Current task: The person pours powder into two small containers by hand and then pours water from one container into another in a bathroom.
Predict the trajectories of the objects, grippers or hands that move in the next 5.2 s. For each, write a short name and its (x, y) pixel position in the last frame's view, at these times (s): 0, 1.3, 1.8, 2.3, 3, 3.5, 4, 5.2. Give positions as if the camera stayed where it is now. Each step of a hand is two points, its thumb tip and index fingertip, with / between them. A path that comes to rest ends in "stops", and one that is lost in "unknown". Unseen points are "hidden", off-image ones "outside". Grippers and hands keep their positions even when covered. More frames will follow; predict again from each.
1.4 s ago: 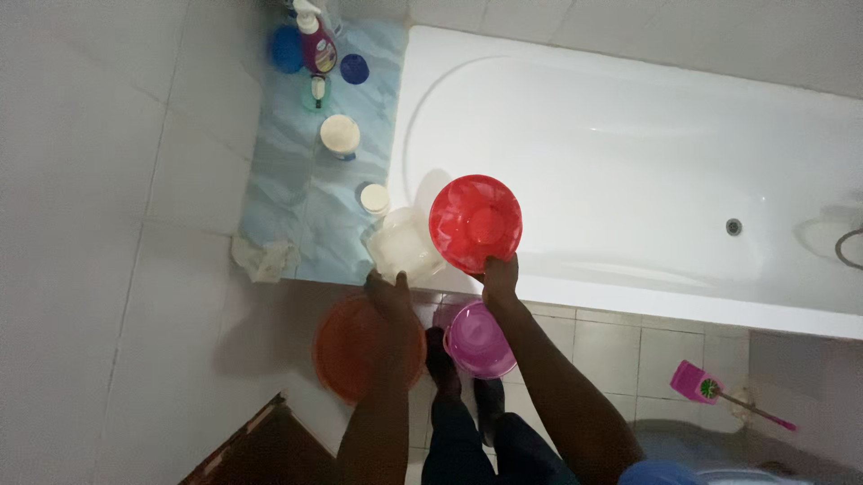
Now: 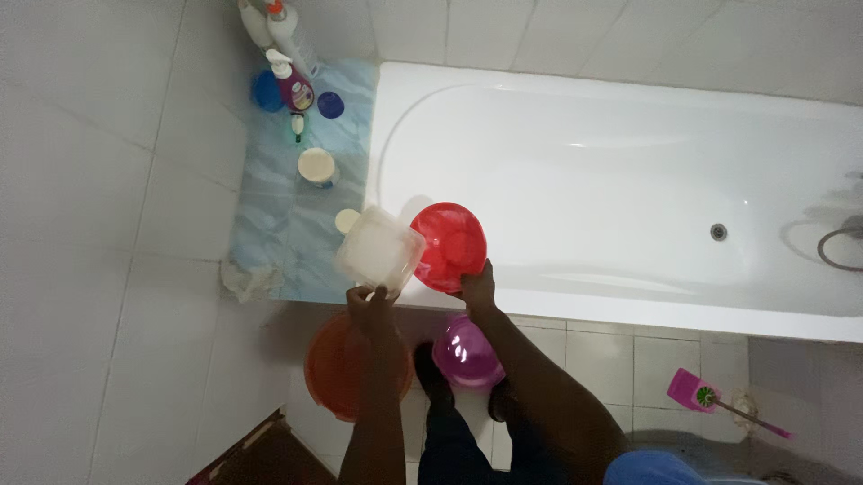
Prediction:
red plastic bowl: (448, 247) (444, 249) (439, 248) (442, 252) (468, 230) (459, 221) (456, 207) (478, 197)
translucent square plastic container: (380, 251) (392, 231) (404, 218) (423, 216) (373, 226) (399, 239) (406, 241) (405, 235)
left hand: (384, 286)/(371, 290) (391, 266)/(363, 252) (396, 255)/(375, 246) (402, 249)/(387, 242) (383, 261)/(362, 261) (406, 267)/(397, 272) (412, 264)/(404, 266) (406, 268)/(397, 271)
right hand: (461, 275)/(471, 255) (460, 265)/(453, 263) (454, 277)/(451, 260) (454, 274)/(450, 266) (485, 251)/(483, 245) (486, 257)/(497, 226) (491, 241)/(507, 204) (501, 235)/(525, 197)

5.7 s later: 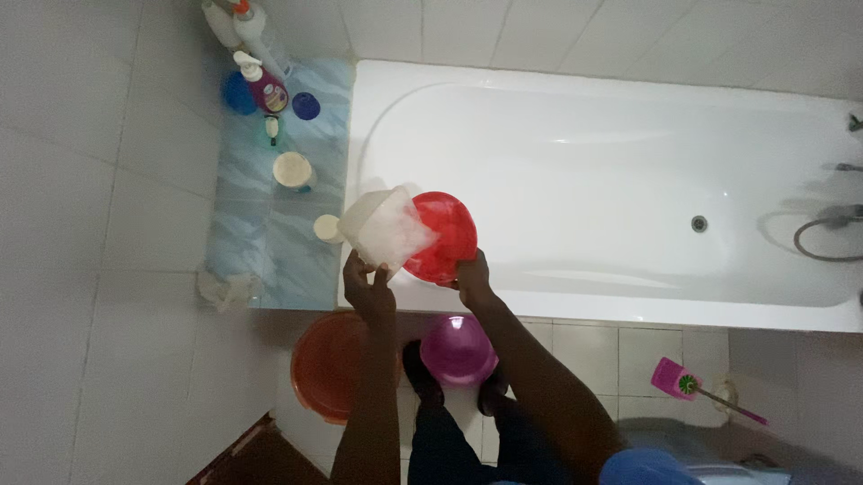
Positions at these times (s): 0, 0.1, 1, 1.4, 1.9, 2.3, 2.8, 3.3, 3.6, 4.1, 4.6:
red plastic bowl: (440, 238) (438, 237) (442, 237) (454, 222) (443, 211) (415, 213) (451, 198) (461, 201) (436, 206) (338, 202) (265, 199)
translucent square plastic container: (384, 229) (383, 227) (371, 214) (374, 239) (396, 243) (391, 255) (395, 252) (396, 262) (369, 277) (299, 280) (260, 279)
left hand: (385, 265)/(357, 250) (387, 261)/(356, 245) (380, 254)/(359, 251) (382, 269)/(369, 274) (398, 267)/(388, 270) (397, 272)/(388, 272) (397, 280)/(388, 282) (399, 297)/(392, 299) (379, 311)/(372, 314) (316, 339)/(311, 344) (280, 327)/(277, 333)
right hand: (459, 250)/(457, 246) (454, 259)/(457, 246) (459, 266)/(455, 257) (478, 253)/(487, 232) (477, 247)/(495, 205) (460, 237)/(468, 200) (473, 234)/(484, 213) (486, 235)/(481, 223) (466, 237)/(458, 232) (375, 231)/(366, 223) (298, 226)/(296, 226)

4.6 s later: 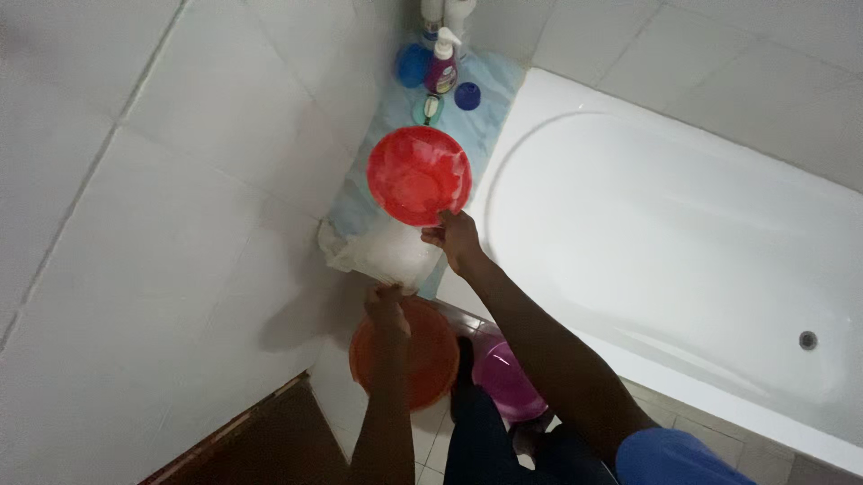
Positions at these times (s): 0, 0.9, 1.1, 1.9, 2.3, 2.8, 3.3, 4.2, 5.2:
red plastic bowl: (418, 175) (385, 164) stops
large orange basin: (403, 353) (403, 353) (403, 353) (403, 353) (403, 353) (403, 353) (403, 353) (405, 352) (467, 428)
left hand: (389, 302)/(383, 307) (393, 276)/(387, 277) (397, 273)/(391, 276) (397, 272)/(394, 277) (399, 295)/(399, 304) (399, 356)/(406, 363) (401, 392)/(401, 397) (364, 354)/(350, 348) (410, 427)/(380, 420)
right hand: (442, 211)/(436, 210) (408, 191)/(405, 193) (410, 189)/(407, 195) (411, 192)/(413, 193) (435, 232)/(432, 229) (439, 336)/(440, 333) (452, 384)/(449, 377) (446, 360)/(451, 362) (547, 433)/(543, 438)

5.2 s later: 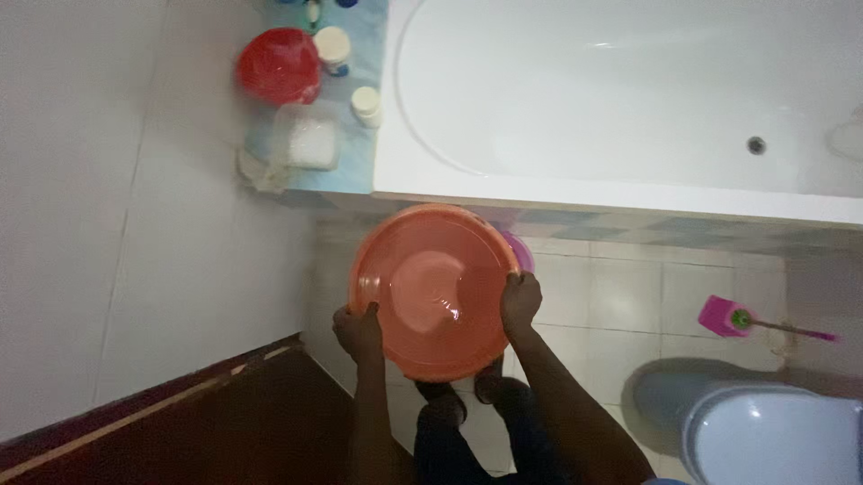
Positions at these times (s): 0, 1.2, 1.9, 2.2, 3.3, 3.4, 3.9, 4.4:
large orange basin: (436, 292) (605, 324) (627, 361) (623, 352) (617, 346) stops
small pink bucket: (518, 253) (518, 253) (518, 253) (518, 253) (518, 253) (518, 253) (518, 253) (497, 269)
left hand: (377, 304)/(349, 310) (565, 278)/(543, 268) (614, 315)/(601, 312) (610, 309)/(600, 304) (601, 315)/(599, 308) (597, 307)/(597, 303) (572, 261)/(567, 260) (519, 260)/(504, 255)
right hand: (512, 272)/(513, 283) (676, 407)/(659, 400) (658, 427)/(647, 419) (653, 412)/(648, 405) (655, 381)/(653, 376) (656, 375)/(652, 367) (582, 317)/(580, 310) (531, 294)/(528, 296)

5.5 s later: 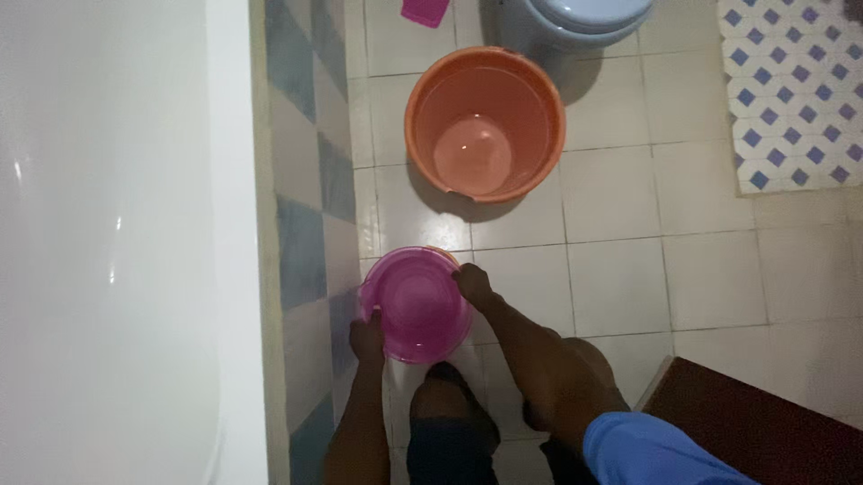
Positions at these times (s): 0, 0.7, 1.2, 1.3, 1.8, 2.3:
small pink bucket: (415, 304) (495, 271) (509, 261) stops
left hand: (377, 302)/(366, 323) (456, 262)/(445, 278) (469, 258)/(463, 277) (471, 257)/(460, 268) (461, 263)/(456, 262) (320, 257)/(335, 252)
right hand: (448, 269)/(456, 276) (540, 246)/(543, 248) (553, 234)/(553, 238) (553, 238)/(552, 240) (546, 225)/(552, 229) (442, 202)/(423, 210)

